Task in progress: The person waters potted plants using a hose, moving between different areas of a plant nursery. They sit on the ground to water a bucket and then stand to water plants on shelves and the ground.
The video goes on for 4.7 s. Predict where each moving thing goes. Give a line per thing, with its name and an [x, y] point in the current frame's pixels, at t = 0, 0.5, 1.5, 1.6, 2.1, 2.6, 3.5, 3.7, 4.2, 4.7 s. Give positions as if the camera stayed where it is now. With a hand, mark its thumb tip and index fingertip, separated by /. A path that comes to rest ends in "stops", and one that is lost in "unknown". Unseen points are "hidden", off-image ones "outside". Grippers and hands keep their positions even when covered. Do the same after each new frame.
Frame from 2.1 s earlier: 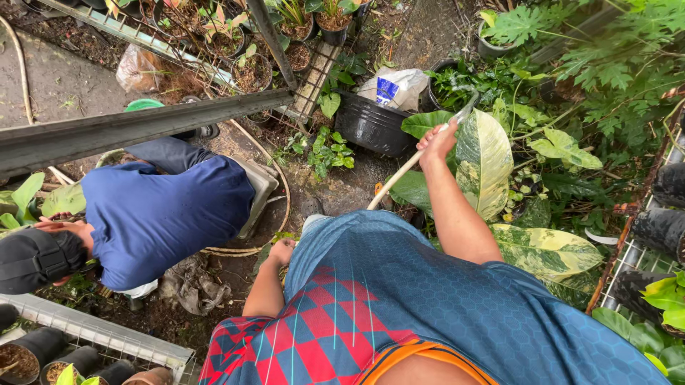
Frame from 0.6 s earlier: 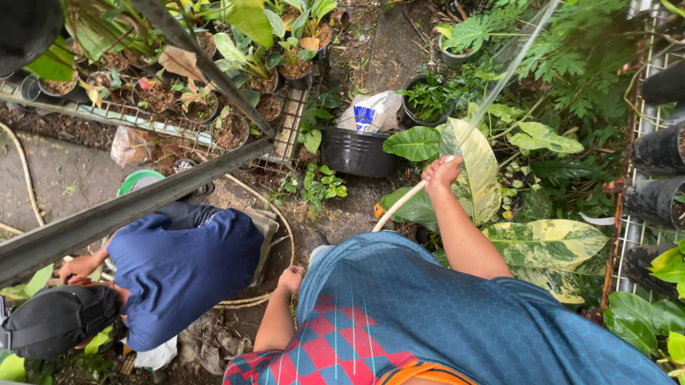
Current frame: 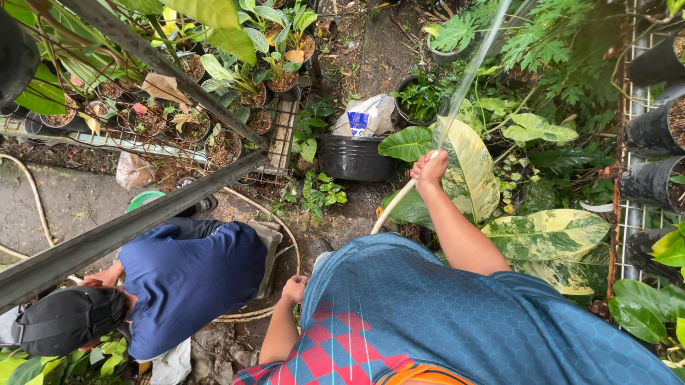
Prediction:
cream garden hose: [395, 201] [400, 200] [408, 198] [409, 199] [413, 200] [417, 202] [413, 198] [402, 191] [394, 175] [384, 162]
left hand: [309, 275]/[308, 276] [314, 273]/[313, 273] [456, 223]/[460, 217] [467, 233]/[472, 230] [463, 229]/[471, 221] [353, 267]/[347, 267] [360, 278]/[356, 290] [350, 264]/[341, 276] [324, 232]/[317, 241] [321, 222]/[318, 232]
right hand: [441, 149]/[429, 159] [447, 148]/[434, 159] [466, 142]/[447, 152] [468, 142]/[448, 151] [466, 140]/[450, 151] [463, 142]/[453, 154] [448, 134]/[438, 148] [437, 126]/[427, 140] [437, 114]/[427, 124] [415, 94]/[405, 107]

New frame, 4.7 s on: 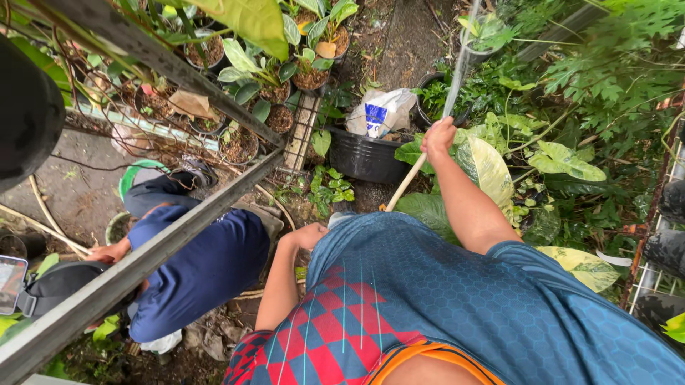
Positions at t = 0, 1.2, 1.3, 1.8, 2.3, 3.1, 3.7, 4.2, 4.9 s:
cream garden hose: [406, 183] [395, 177] [397, 177] [400, 178] [393, 176] [392, 175] [401, 175] [398, 175] [392, 179]
left hand: [333, 237]/[329, 246] [318, 221]/[323, 231] [318, 222]/[323, 232] [317, 221]/[321, 233] [317, 220]/[320, 233] [314, 219]/[309, 231] [318, 220]/[306, 232] [318, 220]/[309, 232] [314, 221]/[302, 234]
right hand: [450, 117]/[437, 129] [439, 115]/[428, 126] [445, 118]/[433, 128] [449, 121]/[436, 130] [429, 112]/[417, 125] [431, 114]/[420, 126] [447, 114]/[434, 127] [439, 113]/[428, 126] [436, 116]/[424, 129]

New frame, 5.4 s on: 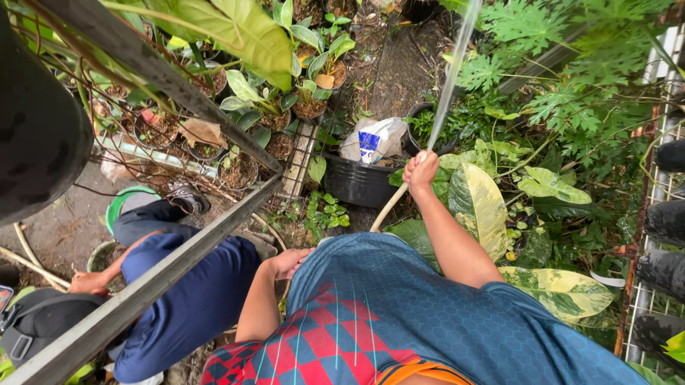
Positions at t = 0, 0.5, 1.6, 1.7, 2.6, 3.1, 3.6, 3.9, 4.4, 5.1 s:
cream garden hose: [390, 205] [394, 204] [392, 207] [392, 207] [390, 206] [390, 206] [398, 205] [412, 211] [421, 214] [419, 216]
left hand: [314, 249]/[300, 261] [316, 247]/[303, 259] [316, 248]/[302, 260] [316, 248]/[303, 260] [317, 248]/[304, 260] [316, 248]/[302, 259] [315, 244]/[310, 256] [318, 278]/[314, 281] [332, 281]/[328, 286] [331, 283]/[326, 287]
right hand: [432, 150]/[419, 162] [436, 151]/[424, 162] [433, 151]/[422, 162] [433, 151]/[422, 162] [428, 148]/[417, 161] [429, 149]/[418, 162] [453, 149]/[435, 161] [471, 162]/[451, 167] [472, 166]/[465, 165] [456, 173]/[468, 164]

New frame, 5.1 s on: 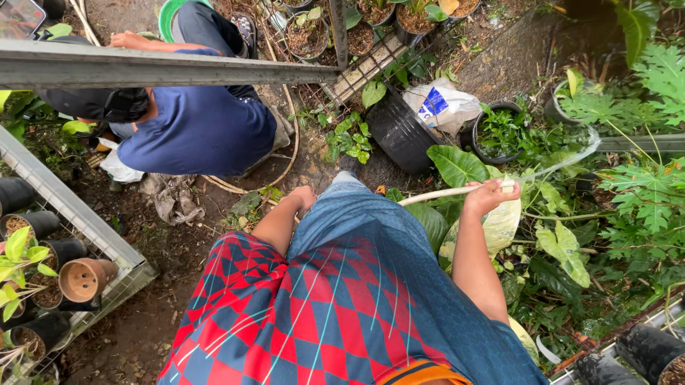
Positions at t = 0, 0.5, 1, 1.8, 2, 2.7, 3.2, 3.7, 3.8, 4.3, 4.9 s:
cream garden hose: [436, 195] [435, 192] [434, 192] [443, 199] [445, 205] [457, 208] [448, 190] [439, 173] [436, 166] [425, 153] [429, 171]
left hand: [320, 198]/[313, 198] [320, 196]/[314, 197] [325, 196]/[317, 196] [426, 211]/[418, 210] [427, 217]/[419, 217] [431, 222]/[419, 221] [422, 203]/[411, 202] [411, 188]/[399, 184] [408, 185]/[397, 179] [405, 175]/[393, 171] [406, 187]/[397, 184]
right hand: [499, 180]/[516, 180] [492, 175]/[515, 174] [485, 170]/[513, 168] [479, 187]/[501, 187] [479, 194]/[501, 195] [486, 203]/[508, 207] [482, 186]/[503, 194] [469, 167]/[491, 178] [467, 159]/[491, 168] [461, 135]/[483, 139] [490, 166]/[467, 164]

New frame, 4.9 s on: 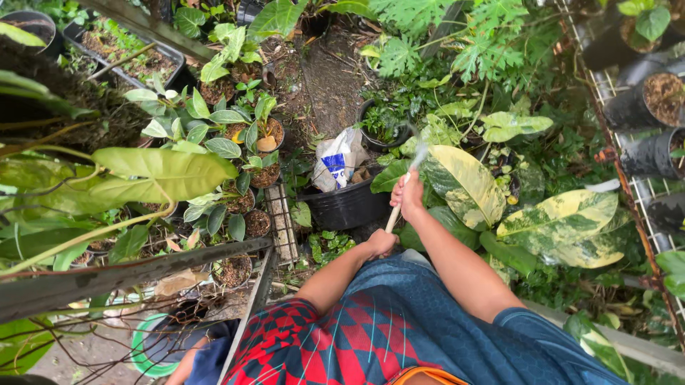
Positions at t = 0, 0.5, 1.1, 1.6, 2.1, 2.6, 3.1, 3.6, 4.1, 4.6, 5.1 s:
right hand: [414, 169]/[403, 185] [425, 175]/[414, 186] [417, 172]/[408, 184] [430, 174]/[419, 186] [427, 175]/[417, 188] [413, 172]/[402, 188] [412, 173]/[402, 190] [415, 176]/[405, 191] [414, 176]/[404, 191] [419, 175]/[408, 190] [419, 173]/[408, 188]

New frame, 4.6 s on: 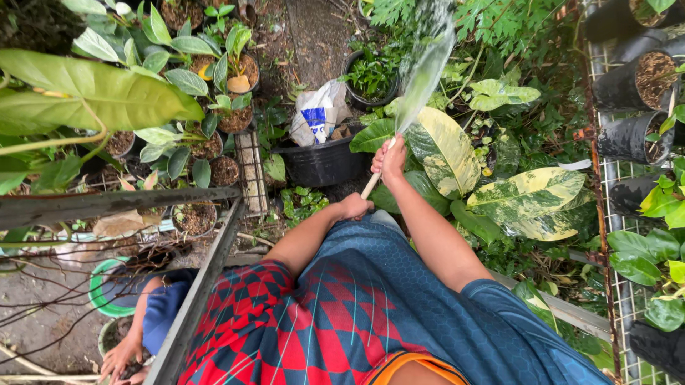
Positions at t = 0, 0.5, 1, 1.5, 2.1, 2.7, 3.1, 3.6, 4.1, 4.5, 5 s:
cream garden hose: [370, 186] [370, 184] [367, 183] [358, 181] [394, 186] [413, 190] [414, 195] [417, 195] [423, 196] stops
left hand: [372, 207]/[363, 214] [373, 205]/[363, 212] [371, 203]/[362, 211] [369, 200]/[364, 211] [404, 201]/[398, 209] [419, 205]/[411, 208] [421, 208]/[413, 214] [422, 209]/[414, 217] [426, 211]/[417, 220] stops
right hand: [401, 135]/[387, 150] [400, 134]/[387, 148] [395, 129]/[382, 145] [365, 123]/[360, 143] [400, 128]/[397, 148] [427, 134]/[420, 153] [421, 139]/[417, 157] [428, 140]/[424, 156] [440, 142]/[435, 158] stops

